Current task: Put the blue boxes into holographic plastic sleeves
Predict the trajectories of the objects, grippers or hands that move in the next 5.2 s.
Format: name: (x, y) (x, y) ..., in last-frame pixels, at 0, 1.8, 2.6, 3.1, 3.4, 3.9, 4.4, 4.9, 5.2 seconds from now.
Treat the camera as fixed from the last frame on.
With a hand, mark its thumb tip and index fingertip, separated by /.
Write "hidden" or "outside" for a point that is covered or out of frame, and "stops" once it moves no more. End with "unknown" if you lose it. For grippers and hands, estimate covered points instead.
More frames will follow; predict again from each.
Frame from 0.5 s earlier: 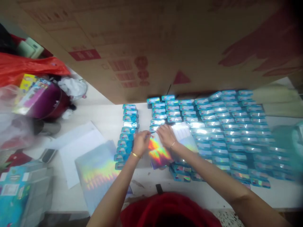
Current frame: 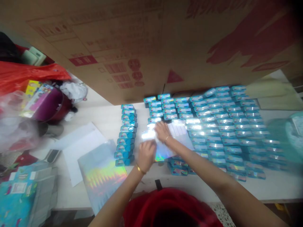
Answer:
holographic sticker strip: (150, 137) (129, 119) stops
holographic sticker strip: hidden hidden hidden (137, 139) (132, 134) (131, 125) (129, 124) stops
left hand: (154, 147)/(156, 146) (128, 118)/(117, 115) (147, 141)/(150, 137) (133, 139)/(130, 141) (127, 133)/(125, 134) (125, 124)/(125, 125) (127, 125)/(118, 121) (141, 135)/(140, 130) (146, 142)/(148, 141)
right hand: (155, 128)/(154, 129) (138, 123)/(136, 125) (150, 132)/(151, 133) (150, 135)/(146, 137) (138, 132)/(140, 137) (137, 123)/(137, 124) (137, 127)/(136, 127) (144, 128)/(144, 129) (150, 137)/(150, 139)

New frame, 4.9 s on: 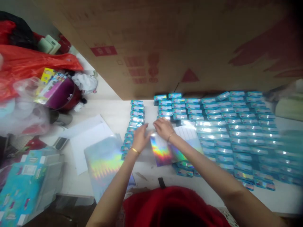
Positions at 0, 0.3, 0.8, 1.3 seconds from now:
holographic sticker strip: hidden hidden (162, 157) (140, 135)
left hand: (149, 132)/(149, 127) (155, 139)/(156, 139) (161, 158)/(161, 159) (135, 133)/(132, 135)
right hand: (153, 125)/(153, 126) (158, 135)/(158, 137) (163, 135)/(161, 134) (146, 135)/(148, 139)

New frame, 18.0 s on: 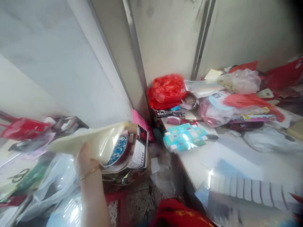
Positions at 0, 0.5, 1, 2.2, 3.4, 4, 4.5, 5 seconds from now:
holographic sticker sheet: hidden hidden (241, 190) outside outside outside outside outside

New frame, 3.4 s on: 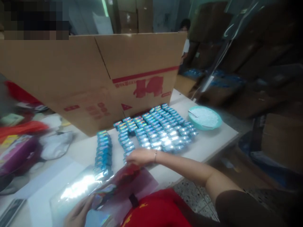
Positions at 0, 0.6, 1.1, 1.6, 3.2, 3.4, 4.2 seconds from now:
holographic sticker sheet: (121, 192) (139, 171) (147, 161) (147, 160) (154, 154) (151, 153) (151, 153)
holographic sticker strip: hidden hidden hidden hidden (133, 129) (111, 140) (102, 146)
left hand: (98, 195)/(98, 193) (124, 161)/(125, 165) (137, 136)/(137, 134) (136, 133)/(136, 136) (128, 134)/(126, 137) (104, 140)/(101, 145) (95, 148)/(94, 151)
right hand: (130, 165)/(132, 166) (135, 147)/(137, 149) (137, 132)/(140, 136) (137, 131)/(140, 135) (143, 122)/(144, 123) (126, 127)/(122, 134) (110, 143)/(110, 148)

